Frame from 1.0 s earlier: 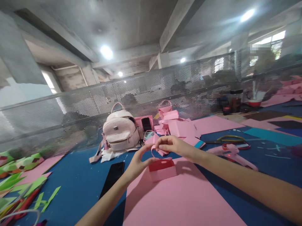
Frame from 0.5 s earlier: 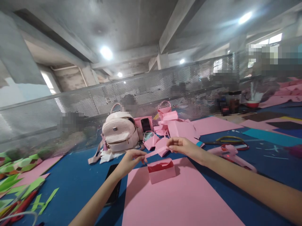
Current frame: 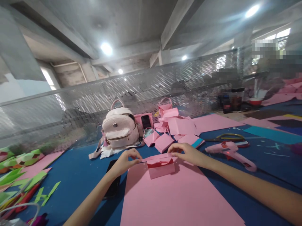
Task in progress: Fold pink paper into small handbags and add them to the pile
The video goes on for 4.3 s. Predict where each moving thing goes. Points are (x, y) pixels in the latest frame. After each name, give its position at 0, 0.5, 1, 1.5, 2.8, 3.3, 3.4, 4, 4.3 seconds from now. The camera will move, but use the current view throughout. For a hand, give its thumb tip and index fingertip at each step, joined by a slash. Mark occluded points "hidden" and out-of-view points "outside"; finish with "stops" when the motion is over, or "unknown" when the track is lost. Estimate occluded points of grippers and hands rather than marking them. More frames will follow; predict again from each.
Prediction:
folded pink paper handbag: (161, 167) (161, 167) (161, 170) (162, 170) (166, 173) (170, 174) (171, 175) (170, 176) (168, 177)
pink paper handle strip: (156, 157) (157, 156) (158, 159) (158, 153) (154, 150) (154, 149) (157, 152) (160, 158) (160, 158)
left hand: (143, 161)/(143, 162) (146, 160)/(146, 155) (147, 165)/(146, 165) (148, 159)/(147, 162) (146, 157)/(144, 168) (149, 160)/(149, 170) (152, 165)/(151, 172) (156, 170)/(153, 171) (156, 174)/(154, 168)
right hand: (170, 154)/(169, 155) (172, 156)/(171, 156) (174, 160)/(170, 159) (169, 155)/(171, 157) (169, 157)/(169, 156) (170, 153)/(171, 155) stops

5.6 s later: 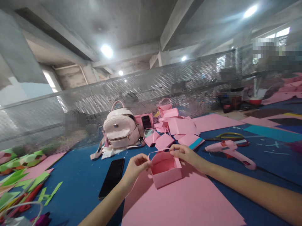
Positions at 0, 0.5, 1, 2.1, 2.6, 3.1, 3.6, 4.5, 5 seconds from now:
pink paper handle strip: (157, 151) (159, 151) (159, 151) (159, 152) (156, 146) (159, 150) (157, 145) (155, 146) (156, 150)
left hand: (154, 162)/(151, 163) (151, 159)/(148, 162) (144, 154)/(144, 163) (145, 158)/(144, 155) (146, 162)/(144, 159) (150, 168)/(149, 162) (150, 162)/(150, 164) (148, 157)/(145, 152) (148, 159)/(147, 160)
right hand: (169, 151)/(173, 154) (170, 148)/(174, 152) (173, 143)/(178, 151) (173, 152)/(171, 150) (174, 151)/(169, 144) (177, 165)/(170, 158) (172, 159)/(171, 157) (172, 153)/(170, 150) (172, 157)/(166, 152)

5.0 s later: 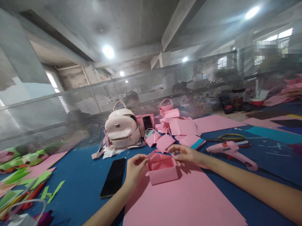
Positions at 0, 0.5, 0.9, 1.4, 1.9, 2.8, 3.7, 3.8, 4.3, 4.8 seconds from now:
left hand: (150, 159)/(149, 160) (150, 160)/(149, 161) (151, 159)/(150, 161) (151, 160)/(149, 160) (151, 160)/(151, 161) (148, 167)/(154, 169) (149, 161)/(149, 162) (149, 160)/(149, 161) (151, 162)/(148, 158) (150, 160)/(148, 158)
right hand: (174, 157)/(168, 153) (172, 160)/(172, 154) (170, 159)/(172, 158) (168, 157)/(171, 160) (168, 157)/(172, 160) (174, 160)/(169, 161) (170, 156)/(169, 158) (169, 155)/(170, 158) (168, 156)/(175, 163) (168, 156)/(174, 163)

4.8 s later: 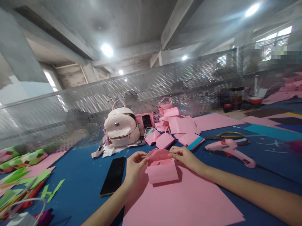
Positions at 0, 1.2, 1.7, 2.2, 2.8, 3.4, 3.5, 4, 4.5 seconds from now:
right hand: (168, 154)/(173, 161) (168, 155)/(170, 158) (168, 154)/(170, 156) stops

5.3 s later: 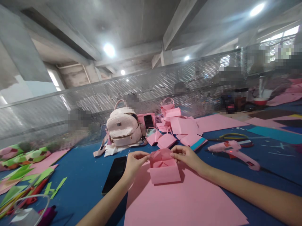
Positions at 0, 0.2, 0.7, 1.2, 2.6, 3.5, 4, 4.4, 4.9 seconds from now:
folded pink paper handbag: (164, 169) (164, 169) (164, 169) (164, 169) (165, 169) (165, 170) (163, 176) (162, 174) (166, 178)
pink paper handle strip: (158, 151) (158, 151) (158, 150) (158, 150) (159, 149) (159, 149) (158, 153) (158, 154) (160, 158)
left hand: (151, 156)/(151, 156) (151, 156)/(151, 157) (151, 156)/(150, 153) (152, 156)/(151, 153) (153, 158)/(150, 155) (153, 158)/(151, 156) (156, 163)/(157, 161) (154, 158)/(158, 159) (157, 160)/(163, 163)

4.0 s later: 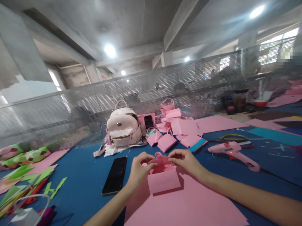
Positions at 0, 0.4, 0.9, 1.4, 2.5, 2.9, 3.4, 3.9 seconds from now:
folded pink paper handbag: (163, 177) (162, 174) (166, 178) (166, 180) (162, 188) (163, 189) (165, 172) (167, 166)
pink paper handle strip: (159, 154) (158, 154) (160, 159) (160, 160) (162, 161) (162, 162) (160, 153) (156, 153)
left hand: (156, 163)/(157, 161) (154, 159)/(158, 159) (157, 161)/(163, 164) (163, 165)/(161, 165) (162, 164)/(163, 164) (163, 164)/(163, 166) (155, 157)/(154, 149) (151, 161)/(152, 156)
right hand: (167, 159)/(169, 160) (168, 158)/(170, 159) (168, 158)/(170, 159) (166, 161)/(169, 161) (165, 161)/(167, 164) (164, 164)/(166, 167) (168, 155)/(172, 158) (171, 151)/(175, 154)

